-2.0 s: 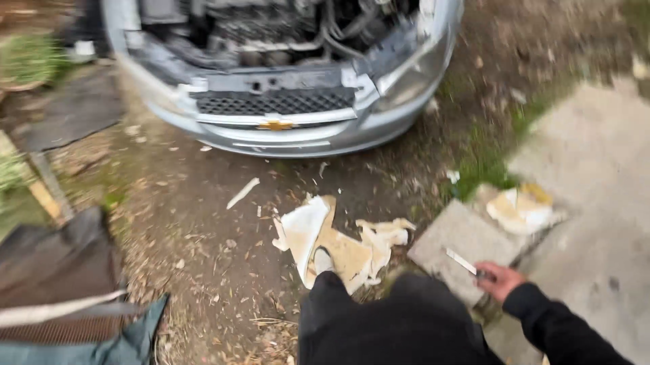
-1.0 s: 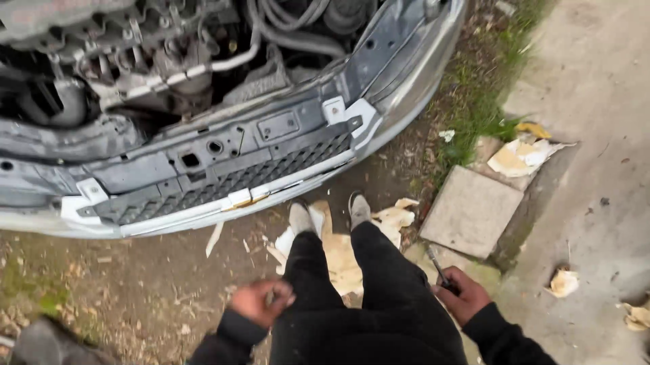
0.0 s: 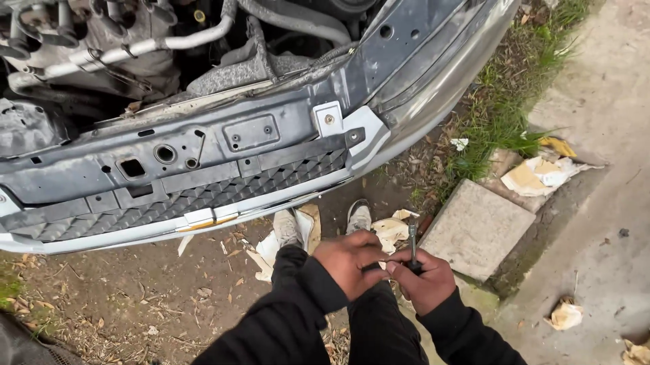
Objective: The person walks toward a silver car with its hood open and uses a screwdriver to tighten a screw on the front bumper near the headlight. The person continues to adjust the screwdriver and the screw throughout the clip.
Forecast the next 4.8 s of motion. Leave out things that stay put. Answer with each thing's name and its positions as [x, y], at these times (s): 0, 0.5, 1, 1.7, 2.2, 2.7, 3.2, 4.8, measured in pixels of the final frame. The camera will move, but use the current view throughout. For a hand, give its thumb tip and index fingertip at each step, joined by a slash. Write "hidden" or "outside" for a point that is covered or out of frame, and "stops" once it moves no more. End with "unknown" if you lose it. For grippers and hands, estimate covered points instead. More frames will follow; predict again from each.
black-handled screwdriver: [413, 253] [422, 227] [392, 149] [363, 130] [361, 125] [396, 163] [356, 161] [445, 193]
small metal screw: hidden [395, 231] [377, 197] [348, 142] hidden hidden hidden hidden
left hand: [381, 270]/[381, 252] [338, 147]/[333, 138] [340, 151]/[329, 141] [340, 140]/[347, 139] [347, 148]/[345, 140] [346, 148]/[348, 144] [346, 148]/[348, 143] [350, 129]/[349, 128]
right hand: [391, 265]/[389, 263] [402, 231]/[403, 231] [380, 157]/[384, 153] [356, 144]/[360, 138] [352, 146]/[359, 138] [395, 164]/[405, 152] [359, 158]/[364, 146] [478, 177]/[464, 181]

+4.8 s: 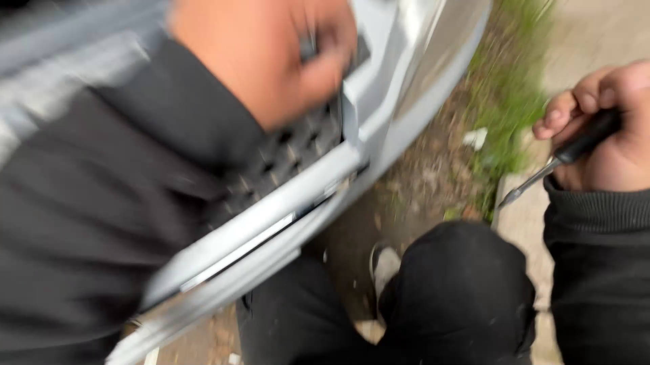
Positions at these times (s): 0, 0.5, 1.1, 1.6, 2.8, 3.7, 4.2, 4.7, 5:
black-handled screwdriver: [564, 155] [396, 213] [380, 213] [371, 213] [378, 52] outside outside outside outside
small metal screw: hidden hidden hidden hidden [335, 63] [343, 59] [348, 56] stops
right hand: [640, 84]/[602, 112] [364, 243]/[358, 239] [295, 245]/[290, 238] [333, 244]/[329, 238] [355, 70]/[362, 38] unknown

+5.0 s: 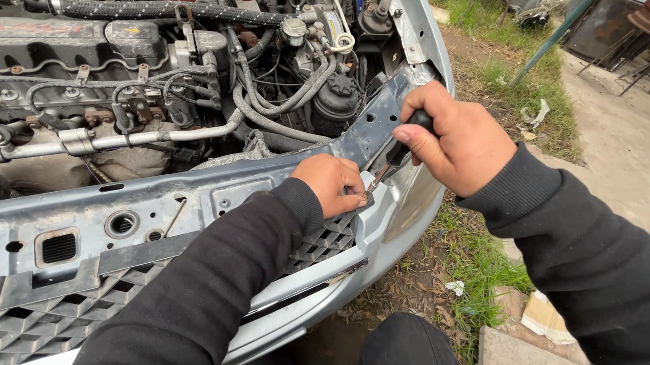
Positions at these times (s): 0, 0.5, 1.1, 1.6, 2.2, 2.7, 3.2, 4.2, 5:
right hand: [399, 134]/[408, 118] [388, 135]/[397, 120] [392, 158]/[389, 130] [379, 139]/[391, 119] [388, 144]/[376, 121] [385, 142]/[391, 118] [376, 137]/[387, 121] [387, 139]/[395, 122] [392, 149]/[400, 134]

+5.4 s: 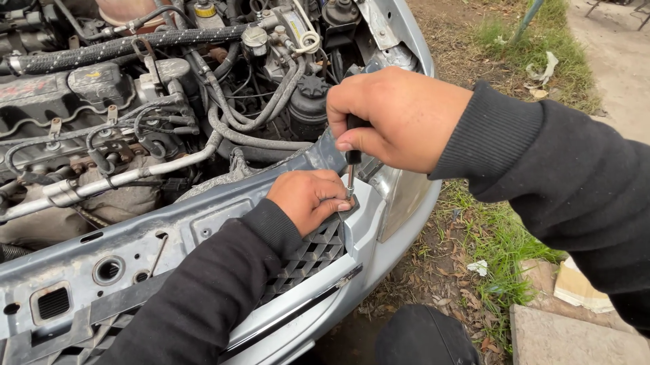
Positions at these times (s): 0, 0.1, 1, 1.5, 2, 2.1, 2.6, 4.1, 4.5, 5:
black-handled screwdriver: [353, 156] [352, 158] [353, 165] [355, 165] [357, 165] [355, 167] [350, 169] [359, 167] [357, 168] [350, 171]
right hand: [343, 150]/[348, 133] [342, 155]/[349, 135] [350, 161]/[344, 142] [355, 164]/[353, 141] [340, 153]/[371, 127] [338, 144]/[359, 134] [341, 160]/[332, 143] [342, 156]/[352, 133] [339, 153]/[347, 131] [355, 167]/[338, 149]

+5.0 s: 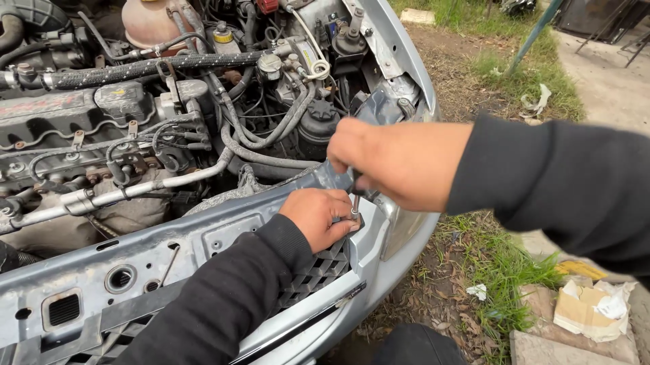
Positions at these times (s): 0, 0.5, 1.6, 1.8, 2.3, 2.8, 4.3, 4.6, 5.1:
black-handled screwdriver: [359, 189] [360, 187] [355, 184] [356, 189] [353, 192] [359, 216] [362, 197] [359, 192] [371, 185]
right hand: [363, 185]/[348, 168] [358, 170]/[360, 158] [354, 180]/[350, 159] [337, 171]/[368, 149] [350, 189]/[342, 170] [367, 198]/[353, 191] [354, 182]/[350, 155] [346, 178]/[364, 149] [356, 170]/[359, 147]

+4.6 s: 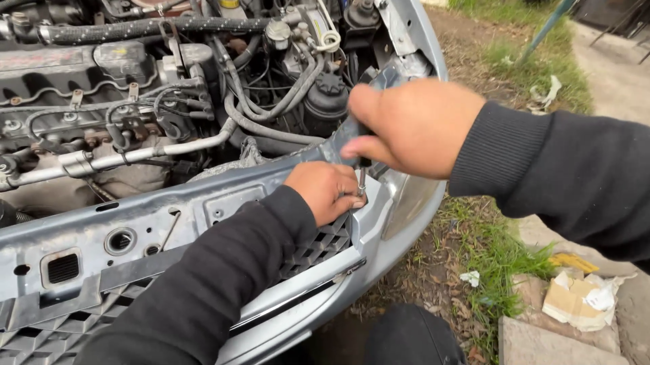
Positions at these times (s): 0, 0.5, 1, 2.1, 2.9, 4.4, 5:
black-handled screwdriver: [365, 162] [377, 157] [370, 163] [367, 164] [369, 157] [367, 155] [361, 162]
right hand: [353, 147]/[372, 119] [363, 140]/[368, 117] [364, 153]/[381, 125] [362, 156]/[359, 138] [376, 159]/[367, 137] [350, 137]/[370, 116] [341, 143]/[349, 134]

